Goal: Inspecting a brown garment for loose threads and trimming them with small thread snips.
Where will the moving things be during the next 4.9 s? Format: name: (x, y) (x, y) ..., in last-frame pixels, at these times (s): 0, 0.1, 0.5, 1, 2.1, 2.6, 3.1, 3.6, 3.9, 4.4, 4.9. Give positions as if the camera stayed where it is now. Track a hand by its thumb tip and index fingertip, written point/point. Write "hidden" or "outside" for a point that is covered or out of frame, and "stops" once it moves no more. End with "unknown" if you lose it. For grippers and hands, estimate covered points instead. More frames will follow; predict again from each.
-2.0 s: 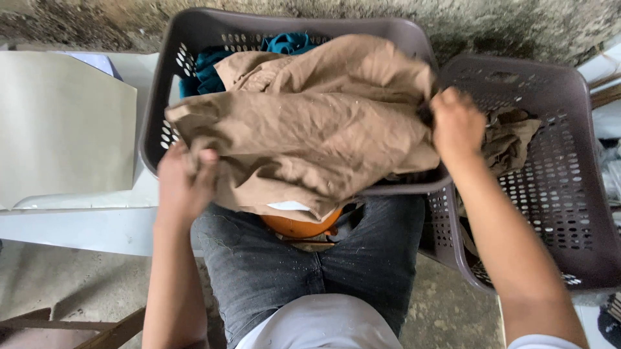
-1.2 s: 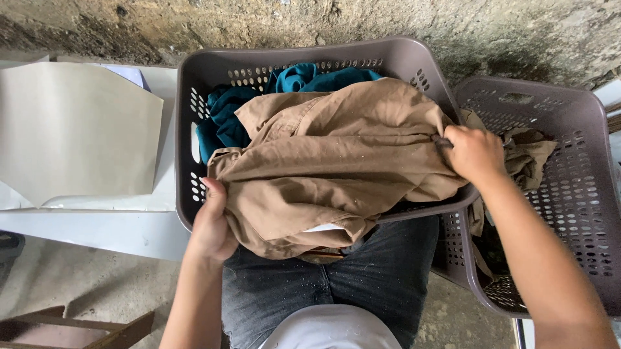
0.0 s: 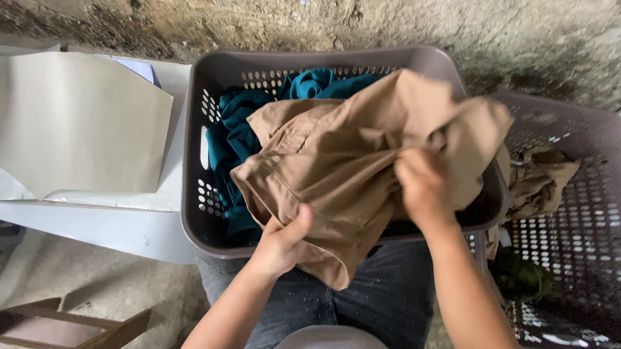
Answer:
brown garment: (359, 165) (362, 176) (356, 162) (361, 158) (350, 152) (352, 157) stops
small black thread snips: hidden hidden hidden hidden (334, 251) (373, 225) (342, 223) (341, 223) (361, 224) (358, 223) (372, 216)
left hand: (308, 202)/(330, 193) (323, 211)/(332, 199) (308, 210)/(306, 201) (298, 210)/(300, 194) (325, 208)/(296, 230) (334, 228)/(330, 229) (337, 234)/(329, 238) (337, 231)/(325, 239) (335, 226)/(335, 230) (327, 215)/(329, 219) (329, 230)/(327, 228)
right hand: (403, 162)/(400, 168) (396, 200)/(389, 189) (384, 189)/(405, 193) (383, 171)/(407, 185) (324, 212)/(331, 219) (366, 231)/(368, 219) (342, 231)/(346, 214) (343, 229)/(345, 217) (360, 227)/(368, 214) (345, 213)/(343, 213) (350, 227)/(374, 190)

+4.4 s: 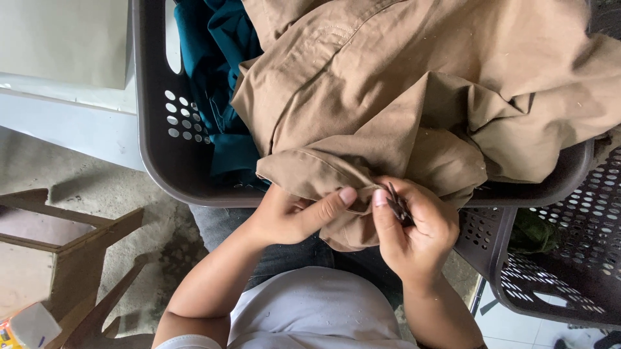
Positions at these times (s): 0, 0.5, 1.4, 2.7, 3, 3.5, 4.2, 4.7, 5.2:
small black thread snips: (398, 206) (424, 202) (377, 203) (391, 229) (392, 220) (408, 223) (380, 201) (378, 200) (430, 210)
left hand: (358, 194)/(358, 198) (351, 201)/(348, 198) (351, 206)/(353, 200) (356, 210)/(358, 209) (363, 201)/(362, 200) (359, 202)/(357, 186) (359, 203)/(358, 193) (356, 201)/(357, 190) (351, 202)/(355, 200)
right hand: (382, 187)/(377, 185) (390, 216)/(432, 158) (376, 215)/(388, 197) (377, 204)/(375, 194) (371, 189)/(374, 197) (401, 226)/(409, 207) (381, 213)/(395, 202) (382, 211)/(391, 203) (443, 216)/(420, 184)

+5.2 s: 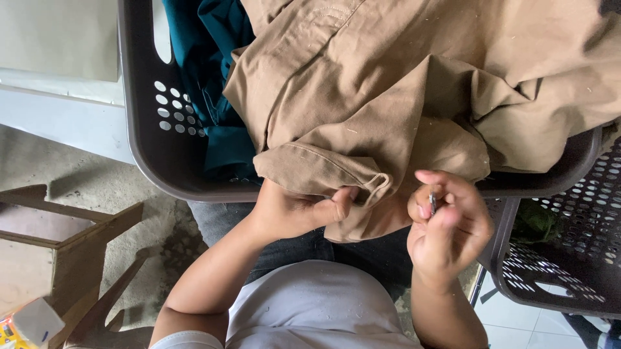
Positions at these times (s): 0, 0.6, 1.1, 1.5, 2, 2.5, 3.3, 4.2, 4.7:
brown garment: (403, 97) (403, 97) (406, 98) (400, 97) (399, 97) (396, 93) (422, 77) (453, 5) outside
small black thread snips: (432, 203) (382, 245) (421, 204) (415, 204) (407, 204) (408, 201) (506, 52) outside outside
left hand: (350, 196)/(354, 193) (368, 216)/(367, 200) (363, 202)/(363, 193) (359, 214)/(352, 204) (363, 195)/(346, 204) (358, 188)/(369, 186) (405, 109)/(429, 102) outside outside
right hand: (445, 209)/(422, 176) (364, 197)/(370, 206) (375, 185)/(378, 181) (355, 217)/(383, 188) (388, 193)/(379, 189) (383, 187)/(380, 173) (466, 30)/(448, 59) outside outside

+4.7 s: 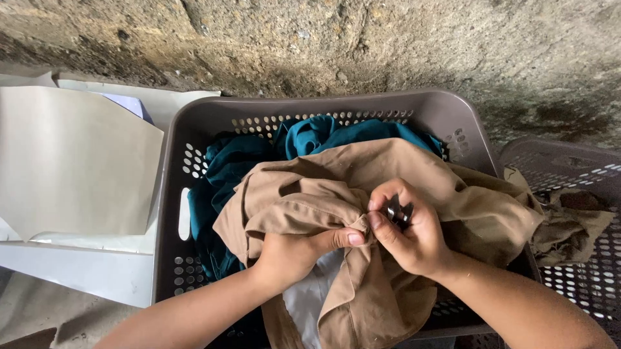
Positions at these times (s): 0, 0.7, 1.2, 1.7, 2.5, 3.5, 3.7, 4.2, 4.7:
brown garment: (359, 228) (361, 239) (359, 242) (351, 232) (349, 228) (351, 231) (351, 230) (344, 235) (346, 235)
small black thread snips: (397, 213) (405, 214) (409, 241) (371, 250) (366, 242) (373, 237) (375, 235) (379, 240) (374, 233)
left hand: (377, 239)/(373, 233) (373, 275)/(369, 279) (361, 282)/(361, 260) (363, 263)/(354, 258) (351, 250)/(352, 248) (352, 245)/(339, 250) (350, 242)/(354, 237) (362, 258)/(349, 252) (360, 246)/(348, 243)
right hand: (371, 213)/(372, 207) (381, 266)/(391, 211) (422, 257)/(389, 222) (375, 250)/(365, 234) (371, 242)/(370, 228) (369, 237)/(370, 219) (369, 236)/(370, 215) (375, 242)/(376, 223) (371, 233)/(374, 218)

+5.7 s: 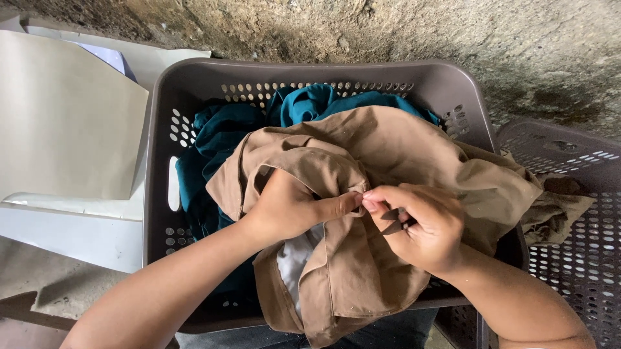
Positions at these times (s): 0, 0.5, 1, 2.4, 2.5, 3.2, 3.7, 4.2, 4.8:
small black thread snips: (396, 221) (420, 207) (373, 201) (378, 196) (390, 194) (424, 190) (397, 241) (396, 223) (412, 213)
left hand: (361, 201)/(356, 197) (365, 211)/(354, 212) (353, 213)/(342, 211) (360, 210)/(350, 205) (363, 208)/(352, 204) (367, 196)/(349, 200) (369, 219)/(350, 208) (374, 231)/(355, 221) (356, 216)/(371, 234)
right hand: (370, 199)/(371, 197) (420, 248)/(401, 190) (380, 205)/(380, 191) (383, 197)/(386, 190) (389, 199)/(393, 184) (391, 188)/(392, 174) (379, 210)/(366, 207) (385, 206)/(379, 199) (394, 189)/(403, 213)

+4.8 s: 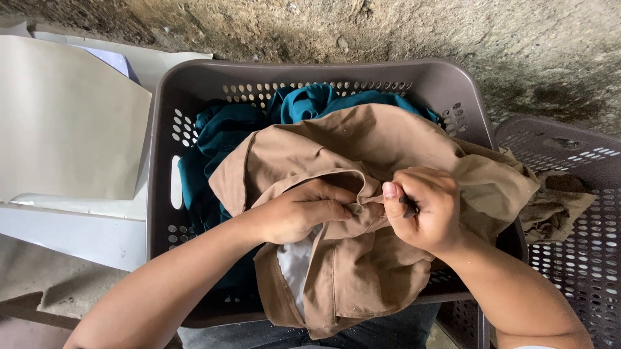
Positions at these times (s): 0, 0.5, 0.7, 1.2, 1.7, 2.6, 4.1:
brown garment: (359, 199) (344, 194) (337, 192) (362, 172) (351, 173) (367, 173) (369, 170)
small black thread snips: (408, 205) (400, 205) (367, 210) (448, 119) (446, 217) (420, 186) (394, 186)
left hand: (354, 208)/(368, 226) (296, 120)/(314, 105) (283, 107)/(299, 104) (352, 248)/(372, 204) (329, 147)/(312, 176) (361, 211)/(367, 201) (366, 197)/(370, 180)
right hand: (391, 182)/(400, 205) (378, 233)/(374, 197) (342, 229)/(355, 196) (432, 112)/(440, 118) (403, 208)/(403, 202) (409, 199)/(404, 206) (370, 192)/(374, 191)

